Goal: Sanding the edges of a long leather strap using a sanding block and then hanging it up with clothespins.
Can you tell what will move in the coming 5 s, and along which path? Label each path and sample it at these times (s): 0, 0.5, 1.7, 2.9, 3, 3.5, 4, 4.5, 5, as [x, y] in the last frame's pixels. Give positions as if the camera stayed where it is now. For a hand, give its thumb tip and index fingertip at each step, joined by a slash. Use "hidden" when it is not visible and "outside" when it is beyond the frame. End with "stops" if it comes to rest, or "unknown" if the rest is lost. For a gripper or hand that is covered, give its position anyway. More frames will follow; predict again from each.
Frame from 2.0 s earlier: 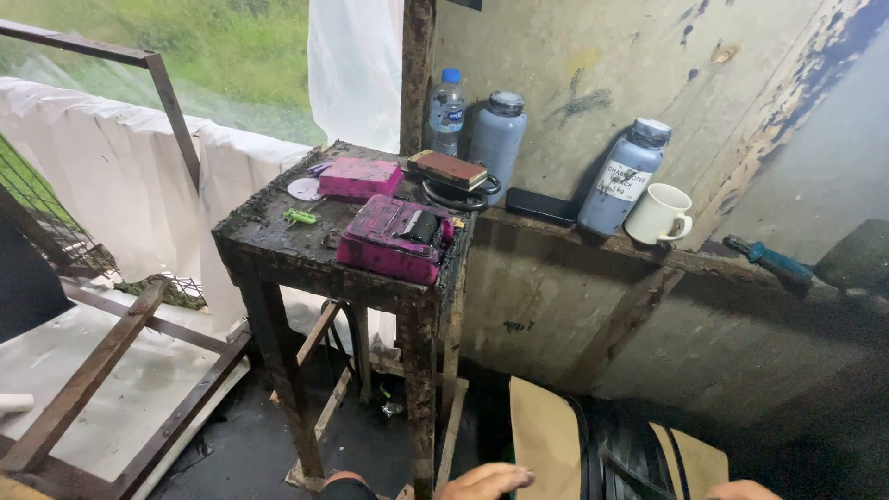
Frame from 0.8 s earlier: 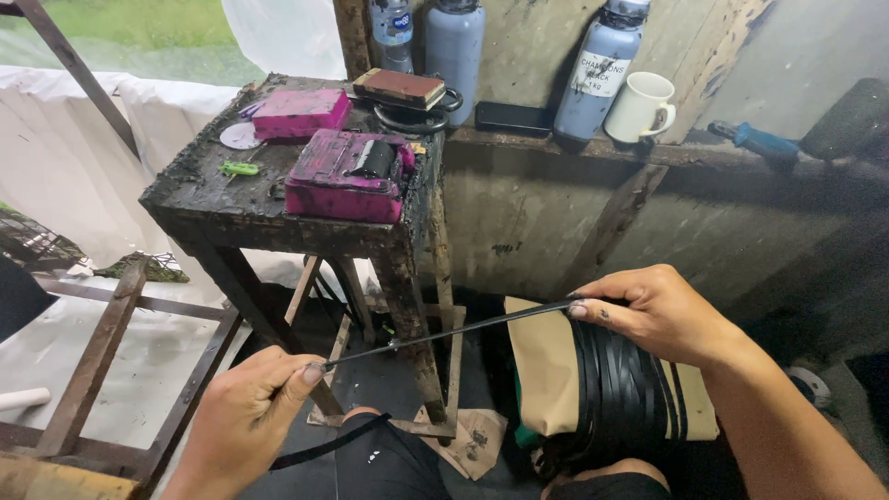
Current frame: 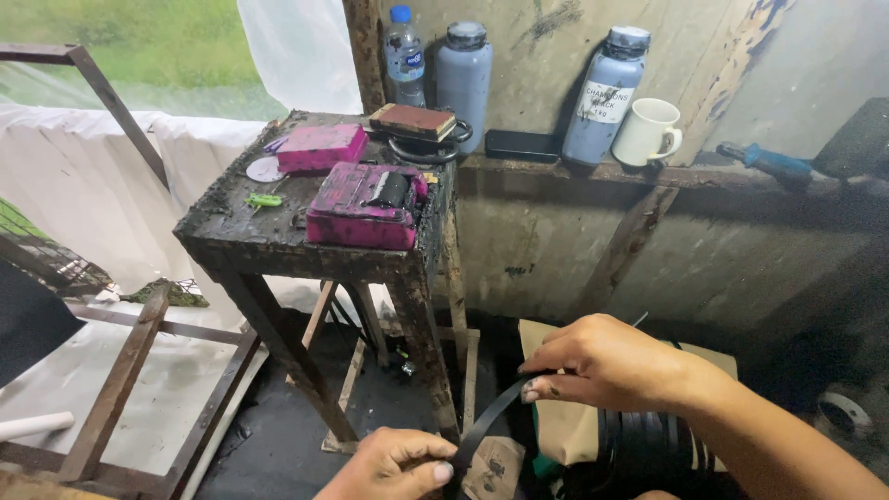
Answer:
long black leather strap: [469, 444] [470, 393] [480, 345] [457, 395] [460, 357] [446, 370] [468, 338] [456, 366] [431, 377]
reddish-brown sanding block: [413, 122] [413, 122] [561, 161] [476, 341] [518, 207] [502, 227] [514, 188] [520, 202] [487, 262]
left hand: [451, 462]/[460, 471] [453, 431]/[463, 390] [476, 308]/[480, 247] [461, 288]/[468, 241] [468, 307]/[477, 238] [455, 321]/[466, 251] [459, 292]/[471, 273] [468, 329]/[473, 261] [441, 333]/[441, 281]
right hand: [529, 398]/[525, 380] [473, 163]/[467, 136] [576, 233]/[602, 176] [513, 371]/[510, 320] [553, 257]/[559, 210] [531, 278]/[545, 226] [538, 247]/[552, 198] [550, 257]/[564, 211] [517, 302]/[531, 258]

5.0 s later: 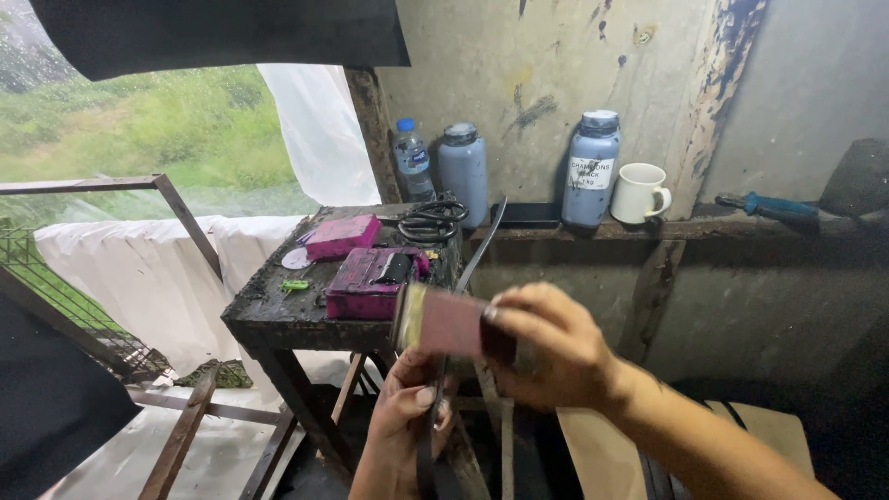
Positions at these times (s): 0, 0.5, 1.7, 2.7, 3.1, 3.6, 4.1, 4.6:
long black leather strap: [428, 437] [465, 412] [454, 371] [446, 429] [433, 442] [427, 449] [430, 428] [421, 450]
reddish-brown sanding block: [453, 324] [480, 269] [427, 447] [449, 349] [452, 327] [470, 292] [503, 243] [438, 364]
left hand: [435, 393]/[435, 346] [448, 370]/[460, 343] [445, 403]/[454, 340] [440, 382]/[450, 349] [428, 412]/[441, 348] [431, 422]/[449, 351] [426, 381]/[435, 349] [431, 410]/[439, 354]
right hand: [489, 358]/[495, 318] [514, 316]/[518, 271] [484, 463]/[473, 423] [488, 387]/[489, 339] [483, 389]/[485, 342] [504, 327]/[508, 288] [533, 296]/[548, 249] [477, 386]/[477, 344]

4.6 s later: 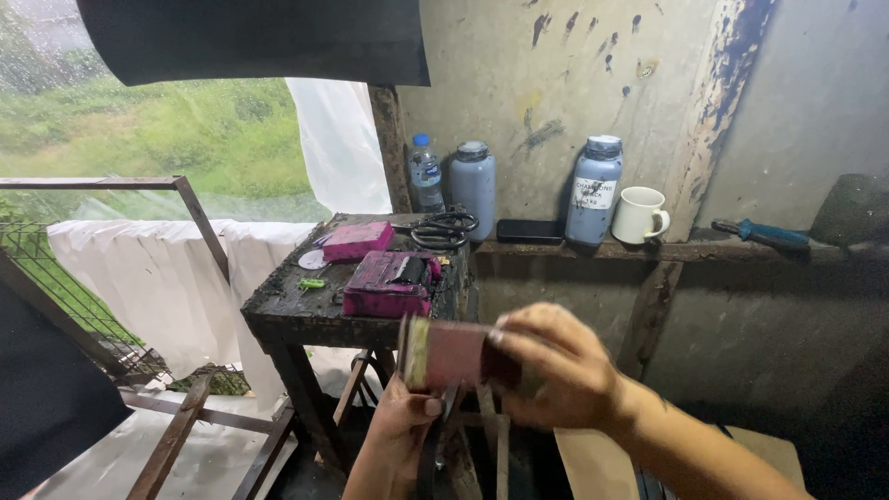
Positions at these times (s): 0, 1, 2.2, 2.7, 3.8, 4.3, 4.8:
long black leather strap: [433, 444] [439, 444] [463, 421] [485, 411] [467, 428] [457, 418] [504, 391]
reddish-brown sanding block: [458, 356] [461, 360] [526, 290] [536, 229] [496, 340] [491, 339] [524, 244]
left hand: [445, 405]/[452, 355] [447, 418]/[446, 355] [467, 419]/[484, 345] [476, 420]/[474, 396] [472, 391]/[476, 360] [465, 383]/[467, 356] [490, 404]/[495, 360]
right hand: [494, 378]/[495, 338] [503, 387]/[498, 346] [564, 351]/[519, 286] [559, 285]/[539, 238] [522, 381]/[530, 323] [520, 369]/[526, 319] [539, 300]/[552, 248]

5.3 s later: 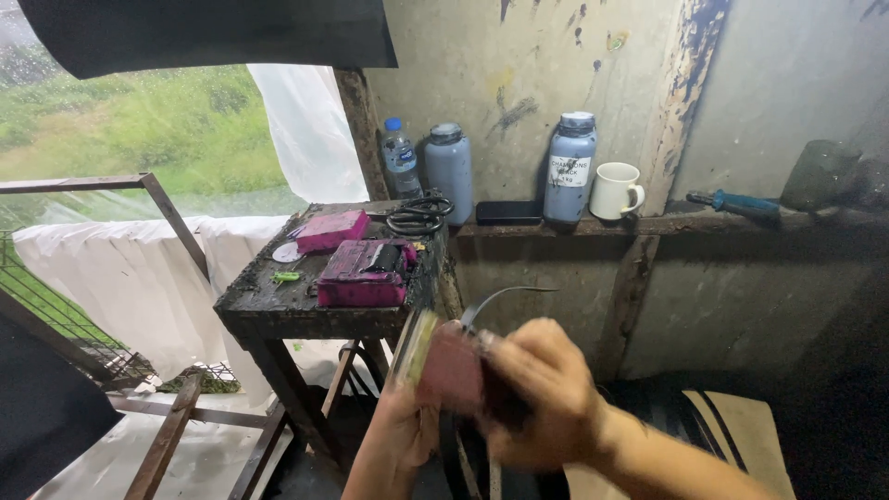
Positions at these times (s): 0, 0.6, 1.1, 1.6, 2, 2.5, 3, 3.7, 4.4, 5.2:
long black leather strap: [449, 437] [475, 345] [460, 393] [460, 424] [462, 396] [462, 394] [459, 379] [483, 392] [465, 399] [470, 392]
reddish-brown sanding block: [453, 368] [460, 404] [494, 300] [477, 360] [496, 308] [505, 304] [544, 276] [508, 226] [501, 327] [504, 311]
left hand: [443, 370]/[445, 325] [436, 443]/[475, 334] [460, 380]/[471, 326] [456, 378]/[483, 345] [460, 391]/[470, 336] [458, 388]/[476, 338] [451, 388]/[472, 331] [463, 421]/[484, 377] [457, 412]/[473, 355] [459, 412]/[479, 348]
right hand: [484, 403]/[481, 345] [498, 432]/[486, 375] [521, 340]/[530, 283] [504, 389]/[506, 334] [528, 355]/[536, 294] [515, 350]/[539, 295] [549, 339]/[546, 284] [524, 269]/[531, 226] [521, 373]/[534, 314] [520, 358]/[538, 308]

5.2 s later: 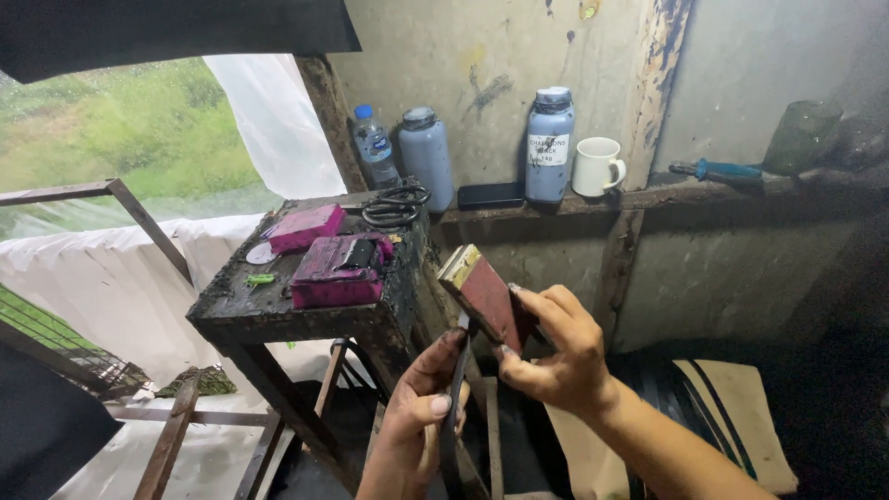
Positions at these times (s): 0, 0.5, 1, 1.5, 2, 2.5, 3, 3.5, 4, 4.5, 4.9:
long black leather strap: [456, 382] [458, 387] [467, 332] [469, 331] [458, 381] [454, 382] [465, 342] [466, 345] [454, 376] [464, 360] [486, 365]
reddish-brown sanding block: [485, 297] [475, 327] [455, 401] [454, 402] [475, 331] [474, 323] [453, 406] [452, 410] [490, 312] [551, 260] [519, 265]
left hand: [444, 404]/[463, 336] [448, 406]/[464, 331] [447, 384]/[461, 326] [438, 419]/[454, 327] [451, 406]/[463, 338] [446, 411]/[465, 331] [443, 380]/[453, 333] [439, 389]/[461, 337] [438, 421]/[458, 339] [444, 413]/[470, 334] [467, 403]/[482, 348]
right hand: [503, 344]/[518, 292] [494, 372]/[506, 314] [481, 430]/[482, 370] [482, 434]/[482, 371] [503, 378]/[508, 314] [498, 374]/[507, 307] [470, 431]/[476, 380] [473, 448]/[479, 384] [506, 360]/[520, 304] [561, 299]/[555, 268] [535, 312]/[527, 274]

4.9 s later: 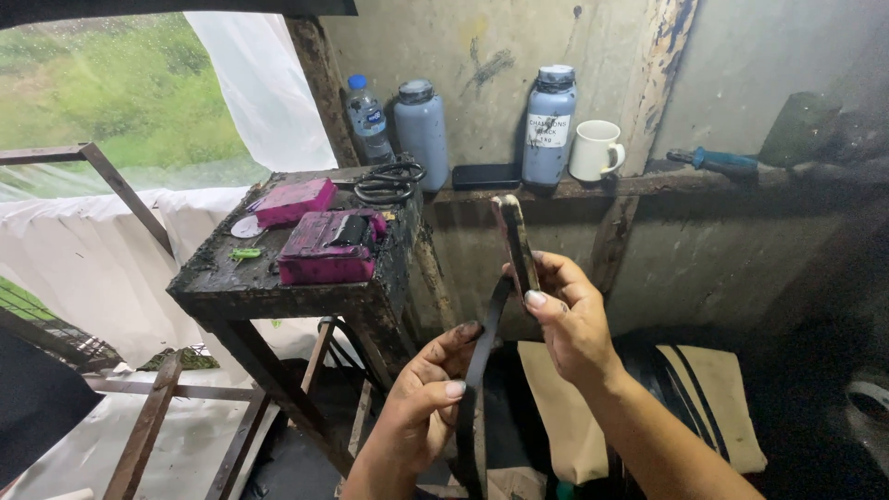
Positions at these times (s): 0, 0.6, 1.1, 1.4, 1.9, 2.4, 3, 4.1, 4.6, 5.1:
long black leather strap: [481, 350] [476, 342] [471, 369] [469, 375] [468, 361] [459, 376] [448, 407] [463, 354] [497, 327] [489, 338]
reddish-brown sanding block: [517, 250] [528, 226] [503, 306] [495, 322] [501, 309] [485, 329] [469, 354] [556, 276] [529, 229] [515, 235]
left hand: [460, 388]/[476, 333] [450, 411]/[467, 351] [459, 403]/[469, 347] [461, 403]/[469, 346] [457, 395]/[469, 339] [451, 391]/[460, 346] [446, 390]/[458, 352] [448, 392]/[464, 335] [467, 409]/[471, 379] [466, 406]/[477, 352]
right hand: [532, 298]/[524, 259] [534, 264]/[540, 226] [516, 354]/[536, 300] [511, 377]/[531, 310] [513, 358]/[533, 300] [506, 390]/[521, 321] [496, 405]/[503, 339] [561, 325]/[550, 290] [540, 274]/[531, 244] [524, 277]/[521, 250]

